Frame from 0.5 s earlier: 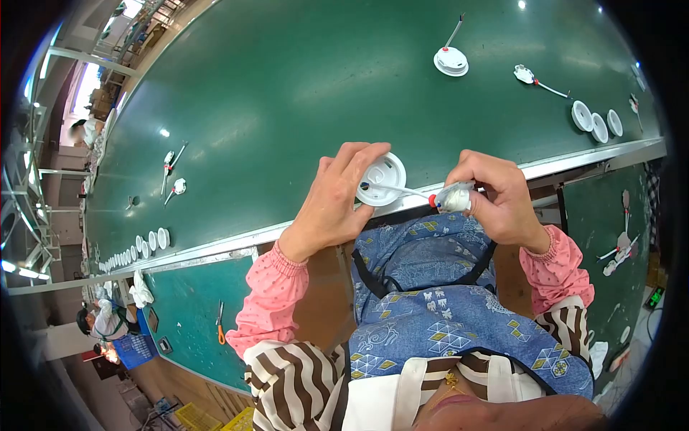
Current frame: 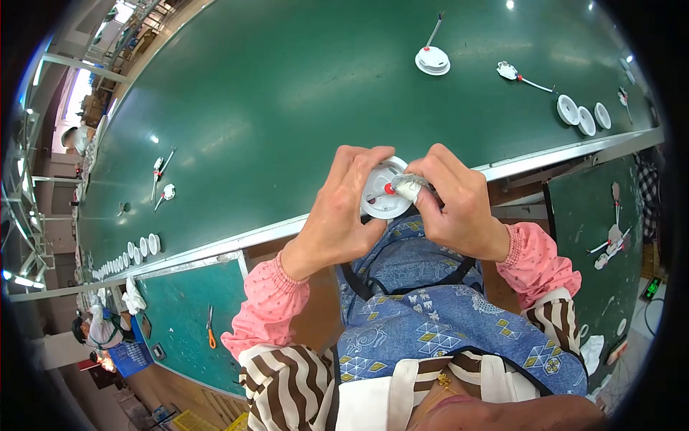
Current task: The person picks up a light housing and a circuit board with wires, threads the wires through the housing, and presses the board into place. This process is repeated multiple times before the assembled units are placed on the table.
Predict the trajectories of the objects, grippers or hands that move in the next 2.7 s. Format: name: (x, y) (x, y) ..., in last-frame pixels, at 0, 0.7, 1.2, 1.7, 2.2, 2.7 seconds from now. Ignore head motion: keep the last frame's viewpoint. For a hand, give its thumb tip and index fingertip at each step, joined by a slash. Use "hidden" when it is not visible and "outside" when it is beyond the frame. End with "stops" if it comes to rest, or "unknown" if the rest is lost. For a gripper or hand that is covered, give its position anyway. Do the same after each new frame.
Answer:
white round light housing: (383, 187) (394, 204) (397, 204) (407, 203) (409, 198) (431, 219)
circuit board with wire: (408, 186) (404, 213) (401, 210) (409, 218) (407, 215) (416, 247)
left hand: (376, 213)/(392, 153) (389, 226)/(406, 169) (392, 219)/(412, 167) (396, 225)/(397, 204) (389, 215)/(394, 207) (410, 235)/(422, 235)
right hand: (423, 189)/(416, 177) (420, 213)/(407, 201) (416, 216)/(409, 201) (425, 220)/(419, 209) (426, 218)/(419, 207) (426, 243)/(409, 208)

